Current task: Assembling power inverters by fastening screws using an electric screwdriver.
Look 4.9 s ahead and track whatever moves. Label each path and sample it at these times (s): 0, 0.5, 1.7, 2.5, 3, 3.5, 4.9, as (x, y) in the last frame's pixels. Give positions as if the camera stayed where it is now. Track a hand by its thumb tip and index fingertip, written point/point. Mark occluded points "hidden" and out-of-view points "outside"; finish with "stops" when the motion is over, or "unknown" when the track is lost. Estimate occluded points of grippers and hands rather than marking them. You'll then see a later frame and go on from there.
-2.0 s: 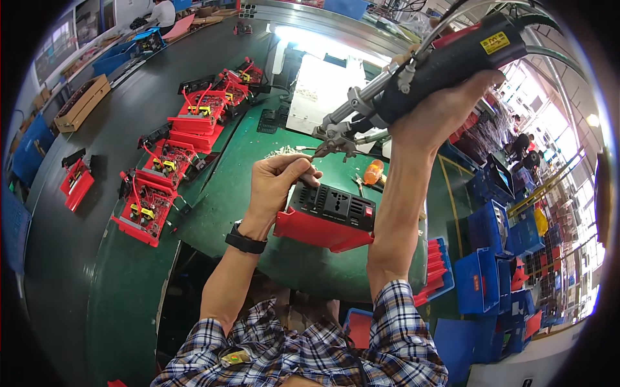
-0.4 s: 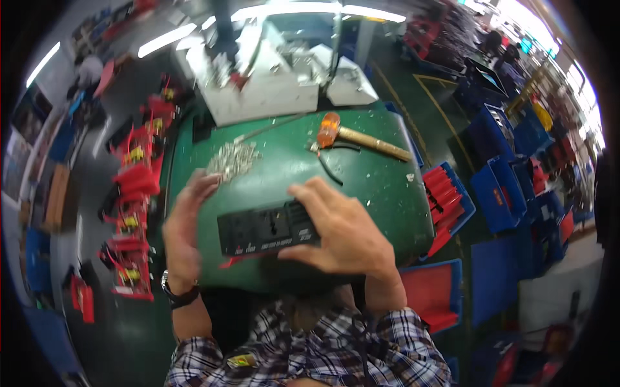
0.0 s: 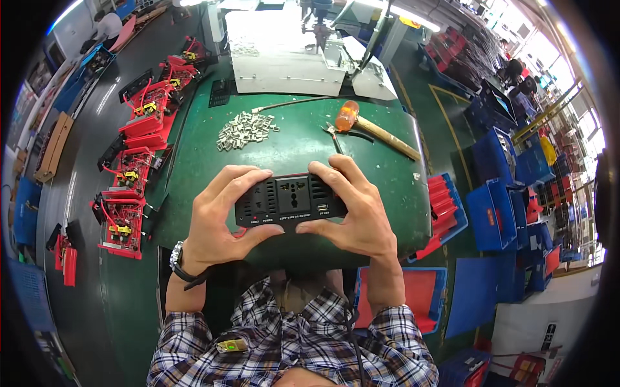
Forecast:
red power inverter with black panel: (289, 200) (284, 234) (287, 216) (283, 220) (284, 221) (279, 218) (237, 202)
thin metal blade: hidden (339, 178) (346, 230) (344, 236) (346, 237) (358, 226) hidden
left hand: (282, 232)/(267, 174) (261, 281)/(231, 210) (282, 252)/(249, 184) (285, 255)/(250, 189) (285, 257)/(251, 190) (272, 250)/(235, 187) (232, 231)/(195, 183)
right hand: (299, 234)/(314, 167) (318, 249)/(343, 178) (357, 233)/(354, 225) (360, 240)/(355, 231) (371, 244)/(359, 235) (368, 218)/(364, 209) (293, 220)/(291, 205)

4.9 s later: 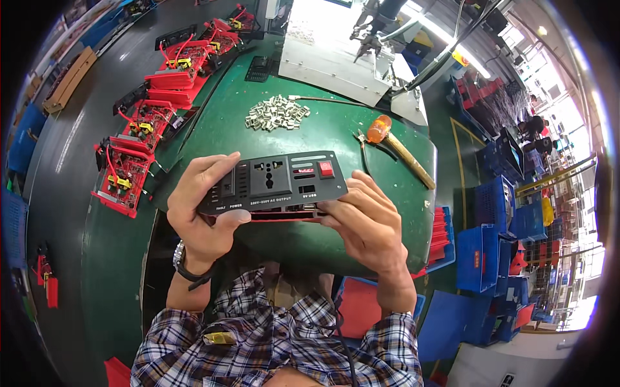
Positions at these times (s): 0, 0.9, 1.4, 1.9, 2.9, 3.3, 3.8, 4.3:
red power inverter with black panel: (273, 187) (284, 188) (287, 191) (283, 200) (283, 200) (292, 193) (292, 192) (295, 182)
hanging electric screwdriver: (380, 21) (380, 21) (380, 21) (380, 21) (380, 21) (380, 21) (338, 2) (491, 137)
left hand: (263, 217)/(230, 154) (263, 211)/(243, 157) (282, 223)/(263, 156) (286, 238)/(258, 161) (268, 232)/(254, 167) (278, 225)/(296, 187) (284, 221)/(300, 193) (276, 207)/(296, 178)
right hand: (323, 219)/(327, 204) (338, 211)/(332, 203) (311, 224)/(318, 153) (311, 229)/(311, 165) (312, 234)/(312, 167) (310, 228)/(311, 159) outside (573, 111)/(557, 84)

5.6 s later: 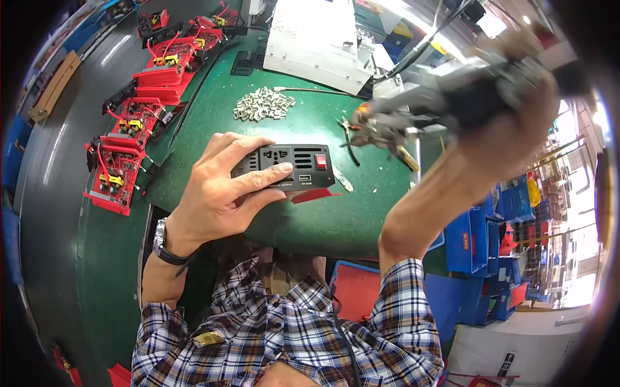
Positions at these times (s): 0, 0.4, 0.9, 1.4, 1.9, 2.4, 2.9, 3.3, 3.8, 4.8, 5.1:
red power inverter with black panel: (289, 169) (282, 170) (275, 170) (222, 197) (223, 188) (228, 184) (220, 189) (219, 187) (225, 184) (211, 195) (254, 247)
hanging electric screwdriver: (465, 100) (476, 141) (446, 132) (519, 132) (144, 110) (195, 97) (261, 53) (308, 25) (274, 20) (209, 27) (443, 15)
right hand: (527, 76)/(518, 48) (566, 120)/(543, 71) (512, 76)/(498, 48) unknown

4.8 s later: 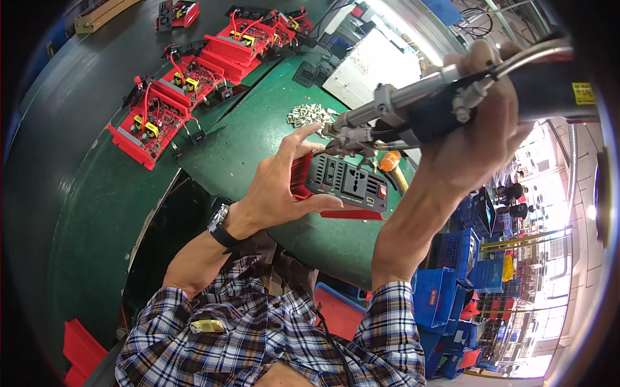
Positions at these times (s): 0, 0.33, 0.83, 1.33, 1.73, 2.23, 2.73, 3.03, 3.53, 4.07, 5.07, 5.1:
red power inverter with black panel: (341, 186) (409, 228) (482, 327) (426, 297) (410, 284) (414, 285) (419, 299) (419, 299) (419, 299) (419, 299) hidden hidden
red power inverter with black panel: hidden hidden (345, 355) (345, 355) (345, 355) (345, 355) (345, 355) (345, 352) (344, 351) (383, 330) (362, 216) (363, 214)
hanging electric screwdriver: (450, 104) (500, 122) (521, 190) hidden hidden hidden hidden hidden hidden hidden (473, 79) (471, 82)
left hand: (336, 206)/(311, 120) (326, 203)/(316, 145) (405, 291)/(418, 295) (371, 288)/(400, 278) (360, 291)/(380, 281) (358, 283)/(384, 270) (375, 284)/(399, 270) (370, 273)/(400, 268) (372, 278)/(400, 271) (392, 292)/(409, 272) (335, 226)/(338, 163) (334, 228)/(340, 164)
right hand: (492, 75)/(483, 45) (520, 111)/(513, 106) (395, 296)/(394, 281) (417, 305)/(409, 303) (408, 291)/(401, 294) (394, 280)/(392, 285) (295, 315)/(297, 318) (341, 349)/(334, 358) (331, 344)/(330, 356) (366, 341)/(373, 341) (464, 60)/(463, 61) (462, 64)/(459, 62)

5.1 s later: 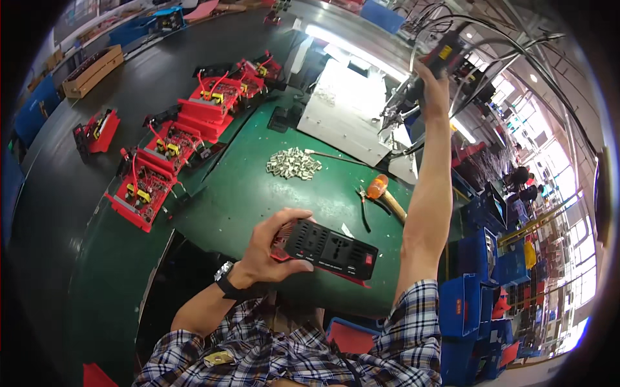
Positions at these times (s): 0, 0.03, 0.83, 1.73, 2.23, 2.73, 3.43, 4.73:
red power inverter with black panel: (327, 251) (328, 249) (337, 227) (336, 225) (333, 225) (335, 227) (326, 226) (328, 227)
hanging electric screwdriver: (426, 75) (425, 80) (486, 184) (480, 194) (492, 209) (488, 212) (486, 191) (423, 136)
left hand: (310, 265)/(299, 204) (310, 266)/(301, 205) (308, 236)/(299, 190) (307, 239)/(295, 189) (310, 234)/(298, 188) (311, 234)/(300, 187) (312, 237)/(301, 190) (323, 240)/(312, 194)
right hand: (410, 60)/(411, 60) (408, 65)/(407, 63) (555, 191)/(513, 124) (555, 215)/(510, 133) (558, 230)/(519, 143) (561, 229)/(523, 143) (565, 205)/(517, 126) (538, 126)/(440, 39)

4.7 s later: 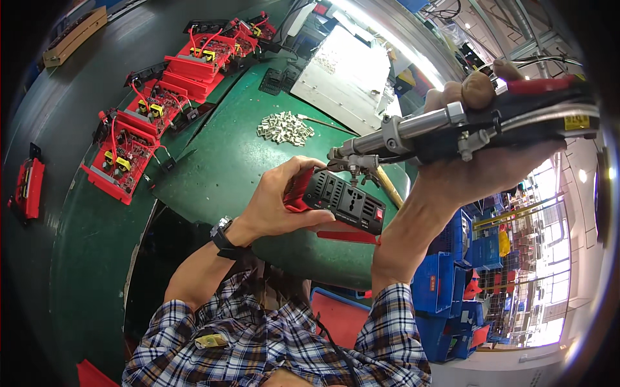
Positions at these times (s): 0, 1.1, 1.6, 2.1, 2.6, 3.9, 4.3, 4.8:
red power inverter with black panel: (339, 204) (337, 198) (340, 198) (337, 198) (336, 193) (311, 195) (314, 187) (323, 205)
hanging electric screwdriver: (460, 131) (474, 136) (469, 135) (473, 104) (443, 101) hidden hidden (368, 76)
thin metal blade: hidden hidden hidden hidden hidden (354, 222) (354, 222) (330, 202)
left hand: (330, 217)/(321, 167) (332, 205)/(323, 161) (334, 203)/(322, 159) (333, 197)/(327, 153) (325, 179)/(325, 139) (343, 170)/(342, 127) (299, 135)/(291, 106) (313, 206)/(293, 150)
right hand: (561, 154)/(500, 49) (564, 157)/(511, 66) (558, 147)/(492, 54) (538, 130)/(503, 75) (524, 109)/(490, 81) (315, 141)/(327, 142) (339, 180)/(363, 156) (333, 213)/(337, 210)

